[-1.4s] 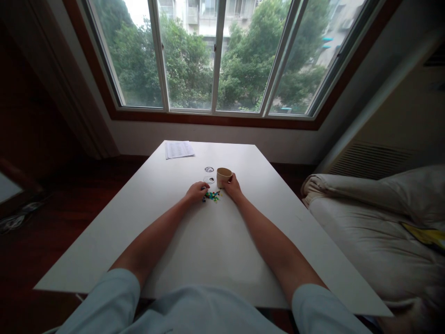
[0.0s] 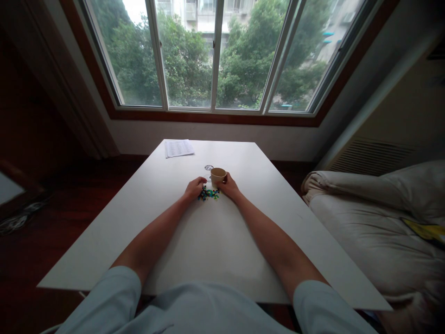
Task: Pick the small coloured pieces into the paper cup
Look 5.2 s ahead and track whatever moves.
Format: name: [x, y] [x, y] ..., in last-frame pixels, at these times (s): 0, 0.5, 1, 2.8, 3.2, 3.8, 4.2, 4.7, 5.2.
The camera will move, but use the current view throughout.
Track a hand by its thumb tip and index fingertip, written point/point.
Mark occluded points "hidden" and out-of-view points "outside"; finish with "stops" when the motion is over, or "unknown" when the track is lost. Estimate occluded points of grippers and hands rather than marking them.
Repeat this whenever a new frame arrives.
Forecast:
small coloured piece: hidden hidden hidden hidden hidden [216, 189] [218, 183] [217, 175] hidden
small coloured piece: hidden hidden hidden hidden hidden hidden [207, 191] [206, 186] [203, 174]
right hand: [216, 183]/[220, 175] [215, 186]/[215, 177] [220, 185]/[217, 181] [218, 197]/[215, 196] [217, 197]/[214, 197] [216, 192]/[215, 192] [219, 182]/[220, 181] [218, 176]/[217, 174] [220, 172]/[219, 169]

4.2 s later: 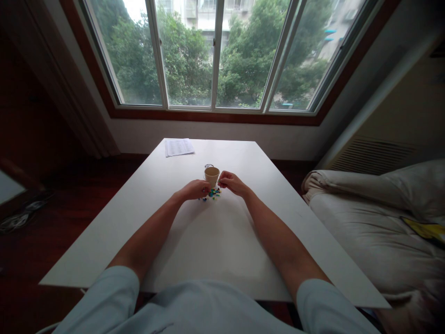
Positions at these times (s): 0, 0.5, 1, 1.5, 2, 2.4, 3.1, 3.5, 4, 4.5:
small coloured piece: [209, 190] [207, 185] [204, 173] hidden hidden hidden hidden hidden hidden hidden
left hand: [206, 193]/[209, 194] [206, 188]/[209, 189] [203, 176]/[206, 174] [206, 178]/[208, 169] [207, 182]/[211, 172] [207, 183]/[212, 173] [209, 189]/[210, 190] [211, 198]/[214, 199] [212, 198]/[216, 196] [212, 194]/[215, 194]
right hand: [220, 181]/[222, 180] [220, 175]/[218, 174] [222, 171]/[220, 168] [226, 174]/[224, 172] [230, 176]/[228, 175] [231, 178]/[228, 177] [223, 195]/[220, 194] stops

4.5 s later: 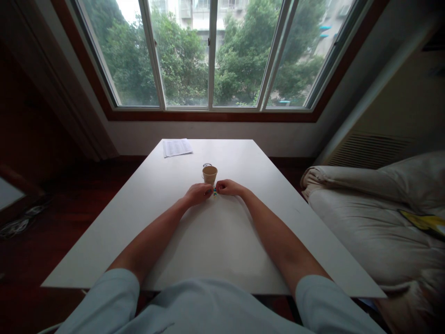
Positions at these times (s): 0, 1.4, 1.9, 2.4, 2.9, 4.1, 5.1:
small coloured piece: [211, 191] [204, 174] hidden hidden hidden hidden hidden
left hand: [210, 193]/[213, 193] [203, 176]/[205, 170] [200, 177]/[202, 174] [197, 179]/[201, 177] [204, 186]/[206, 187] [205, 190]/[208, 190] [207, 190]/[211, 188]
right hand: [221, 192]/[219, 192] [220, 193]/[217, 193] [220, 194]/[217, 193] [223, 184]/[223, 183] [224, 175]/[225, 173] [216, 190]/[213, 189] [219, 189]/[216, 189]

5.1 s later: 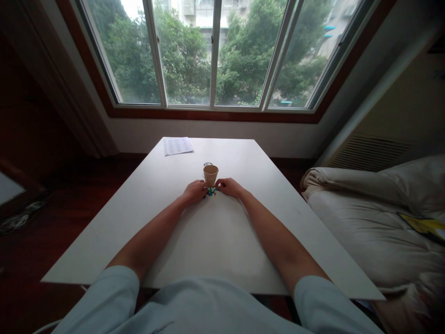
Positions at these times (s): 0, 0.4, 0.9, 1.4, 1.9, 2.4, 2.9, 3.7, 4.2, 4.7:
small coloured piece: hidden hidden hidden hidden [216, 188] [216, 188] [219, 182] [218, 171] hidden hidden
right hand: [219, 189]/[216, 188] [221, 188]/[218, 187] [219, 189]/[216, 188] [222, 189]/[217, 189] [220, 190]/[217, 190] [220, 190]/[217, 190] [220, 182]/[220, 181] [220, 171]/[217, 169] [219, 171]/[217, 170] [222, 177]/[220, 175]

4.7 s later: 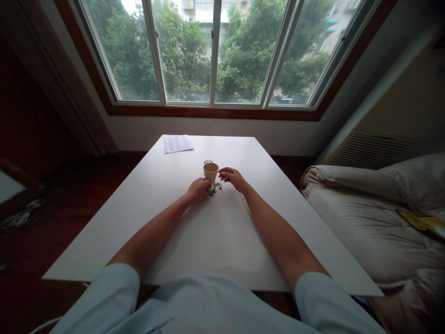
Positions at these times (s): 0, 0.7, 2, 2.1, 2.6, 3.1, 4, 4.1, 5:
small coloured piece: hidden hidden [214, 185] [215, 184] [212, 174] hidden hidden hidden hidden
left hand: [209, 191]/[210, 190] [210, 188]/[213, 184] [214, 185]/[214, 186] [214, 185]/[215, 186] [212, 176]/[212, 175] [207, 170]/[207, 170] [205, 179]/[207, 179] [205, 182]/[207, 182] [205, 187]/[207, 188]
right hand: [222, 174]/[220, 173] [225, 176]/[223, 176] [225, 177]/[223, 176] [225, 176]/[223, 176] [225, 177]/[223, 176] [225, 177]/[223, 176] [217, 187]/[216, 187] [216, 189]/[214, 188] [216, 191]/[214, 190]

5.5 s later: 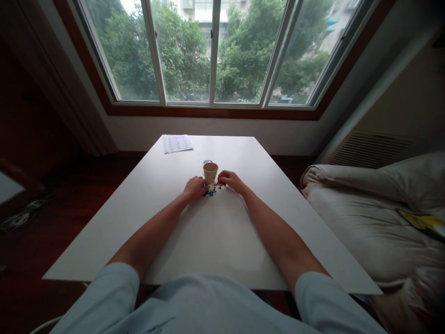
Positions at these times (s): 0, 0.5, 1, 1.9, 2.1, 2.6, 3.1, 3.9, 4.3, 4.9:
small coloured piece: [218, 182] [215, 175] [216, 168] hidden hidden hidden hidden hidden hidden hidden
left hand: [208, 187]/[208, 188] [206, 189]/[209, 189] [207, 188]/[208, 190] [210, 190]/[207, 189] [210, 191]/[206, 189] [210, 191]/[206, 190] [207, 192]/[205, 189] [201, 186]/[203, 187] [199, 184]/[202, 186] [203, 187]/[203, 188]
right hand: [219, 180]/[219, 179] [216, 176]/[217, 174] [218, 167]/[219, 164] [216, 190]/[215, 190] [218, 189]/[216, 189] [216, 191]/[216, 191] [215, 192]/[216, 192] [214, 192]/[214, 190] stops

